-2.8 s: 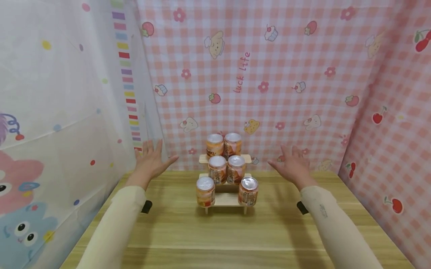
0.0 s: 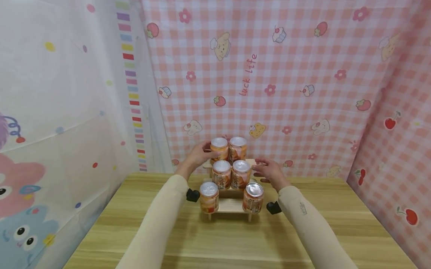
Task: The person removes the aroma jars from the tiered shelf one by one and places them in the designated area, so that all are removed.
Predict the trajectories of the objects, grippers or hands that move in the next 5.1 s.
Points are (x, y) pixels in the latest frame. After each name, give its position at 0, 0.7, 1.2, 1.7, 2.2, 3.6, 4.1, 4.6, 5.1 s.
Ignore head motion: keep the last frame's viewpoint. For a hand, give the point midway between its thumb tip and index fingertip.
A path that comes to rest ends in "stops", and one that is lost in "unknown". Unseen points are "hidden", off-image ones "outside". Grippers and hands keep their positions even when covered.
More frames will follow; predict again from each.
orange aroma jar with silver lid: (220, 148) (209, 144) (190, 142) (196, 186) (212, 229) (217, 239) stops
left hand: (217, 147) (207, 140) (190, 137) (195, 179) (210, 220) (214, 227) (210, 215) (207, 190) (206, 158)

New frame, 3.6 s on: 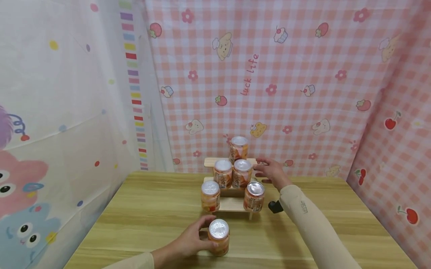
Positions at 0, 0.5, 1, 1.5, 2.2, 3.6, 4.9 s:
orange aroma jar with silver lid: (239, 148) (239, 148) (239, 148) (239, 148) (239, 148) (239, 149) (186, 155)
left hand: (216, 225) (212, 214) (208, 189) (208, 157) (218, 142) (238, 144) (187, 148)

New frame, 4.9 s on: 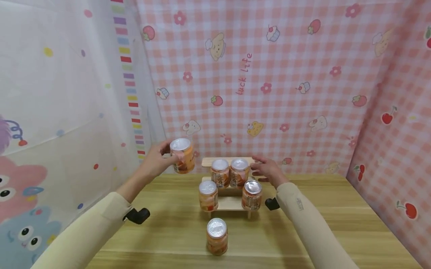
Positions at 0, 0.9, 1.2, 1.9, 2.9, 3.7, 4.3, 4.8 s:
orange aroma jar with silver lid: (182, 155) (185, 215) (190, 228) (194, 237) stops
left hand: (183, 149) (184, 207) (190, 219) (194, 227) (188, 183) (208, 161) (215, 167) (218, 168)

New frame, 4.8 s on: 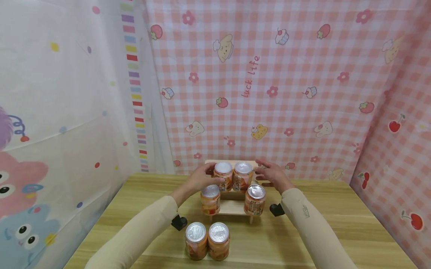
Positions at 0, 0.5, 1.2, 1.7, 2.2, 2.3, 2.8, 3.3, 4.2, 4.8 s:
orange aroma jar with silver lid: (224, 176) (224, 176) (222, 170) (214, 153) (189, 154) (182, 158) (167, 192) (171, 222) (173, 237) (175, 239)
left hand: (222, 171) (223, 171) (221, 164) (214, 147) (190, 147) (184, 151) (168, 185) (172, 214) (173, 226) (175, 227)

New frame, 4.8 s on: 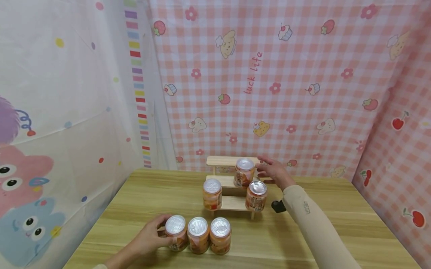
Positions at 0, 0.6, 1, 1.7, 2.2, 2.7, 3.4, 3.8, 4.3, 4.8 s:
left hand: (177, 222) (177, 218) (172, 201) (181, 161) (195, 144) (207, 151) (211, 158) stops
right hand: (254, 159) (254, 159) (255, 159) (255, 159) (255, 159) (255, 159) (255, 159) (257, 159) (257, 155) (247, 164)

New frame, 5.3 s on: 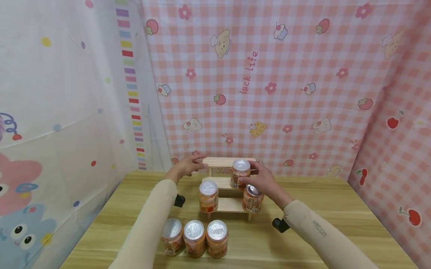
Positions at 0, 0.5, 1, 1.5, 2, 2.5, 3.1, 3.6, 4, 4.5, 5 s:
orange aroma jar with silver lid: (240, 174) (241, 173) (237, 164) (243, 176) (250, 224) (246, 235) (239, 238) stops
right hand: (239, 169) (238, 168) (235, 158) (241, 169) (248, 213) (243, 227) (237, 231) (238, 230) (242, 224) (254, 202) (259, 189)

